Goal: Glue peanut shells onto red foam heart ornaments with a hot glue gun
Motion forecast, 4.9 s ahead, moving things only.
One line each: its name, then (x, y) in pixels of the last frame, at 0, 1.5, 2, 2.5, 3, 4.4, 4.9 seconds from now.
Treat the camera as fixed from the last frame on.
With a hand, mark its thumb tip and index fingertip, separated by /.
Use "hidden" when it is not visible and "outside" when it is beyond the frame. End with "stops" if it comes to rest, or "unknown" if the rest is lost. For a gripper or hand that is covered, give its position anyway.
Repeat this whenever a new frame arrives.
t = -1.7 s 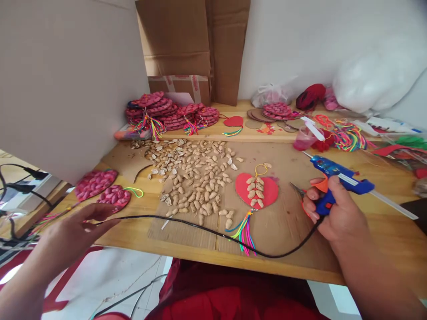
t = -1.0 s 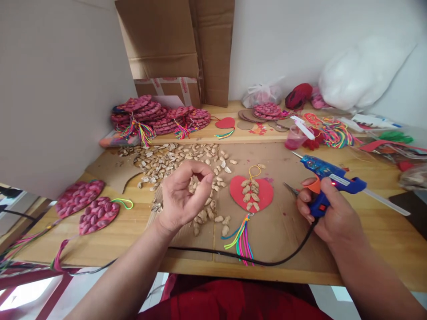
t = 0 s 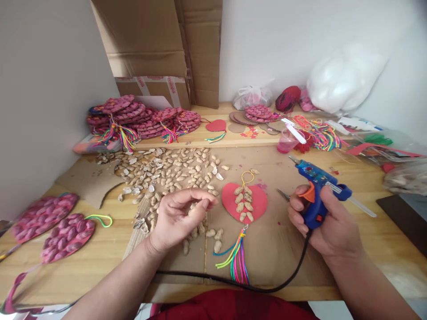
blue hot glue gun: (320, 181) (313, 181) (259, 169) (258, 170) stops
left hand: (211, 200)/(216, 200) (208, 202)/(217, 192) (207, 204)/(227, 188) (209, 206)/(229, 189) (211, 209)/(234, 196) (208, 209)/(230, 196) (219, 206)/(231, 196)
right hand: (324, 186)/(301, 193) (295, 188)/(293, 187) (227, 191)/(235, 177) unknown

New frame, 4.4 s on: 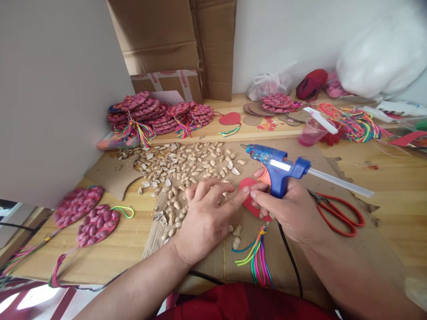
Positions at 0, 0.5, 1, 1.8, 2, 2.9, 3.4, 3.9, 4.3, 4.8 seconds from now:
blue hot glue gun: (277, 164) (279, 165) (268, 172) (268, 176) (313, 153) (342, 149) (320, 157) (332, 154) (329, 153) (323, 155)
left hand: (225, 204)/(250, 191) (238, 202)/(251, 191) (222, 181)/(224, 187) (235, 197)/(234, 197) (203, 179)/(205, 183) (187, 259)/(195, 246) (238, 242)/(238, 232) (243, 239)/(245, 236) (234, 225)/(236, 224) unknown
right hand: (251, 190)/(254, 179) (250, 191)/(254, 186) (247, 197)/(244, 189) (247, 198)/(242, 189) (291, 177)/(286, 162) (311, 168)/(313, 157) (294, 171)/(293, 164) (303, 165)/(300, 161) (300, 165)/(298, 162) (298, 169)/(296, 164)

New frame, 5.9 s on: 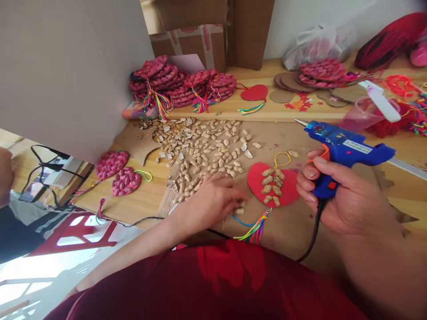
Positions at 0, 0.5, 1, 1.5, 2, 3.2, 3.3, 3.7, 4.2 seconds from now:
blue hot glue gun: (346, 148) (349, 148) (344, 150) (338, 149) (335, 150) stops
peanut shell half: (242, 204) (244, 203) (245, 198) (264, 165) hidden hidden hidden hidden hidden
left hand: (241, 201)/(247, 201) (245, 201)/(243, 200) (245, 194)/(243, 195) (263, 165)/(261, 165) (262, 163)/(263, 164) (263, 164)/(267, 168) (262, 163)/(265, 167) stops
right hand: (310, 161)/(312, 157) (313, 160)/(312, 156) (310, 152)/(308, 152) (307, 154)/(306, 152) (306, 154)/(304, 154) stops

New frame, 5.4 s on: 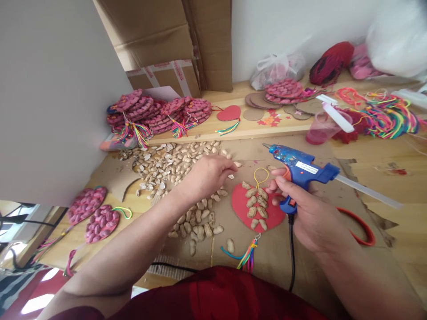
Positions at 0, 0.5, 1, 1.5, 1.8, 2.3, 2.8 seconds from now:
left hand: (231, 170)/(238, 172) (240, 182)/(252, 182) (243, 182)/(251, 184) (245, 183)/(250, 184) (237, 173)/(238, 174) (243, 185)/(246, 186) (243, 183)/(243, 185)

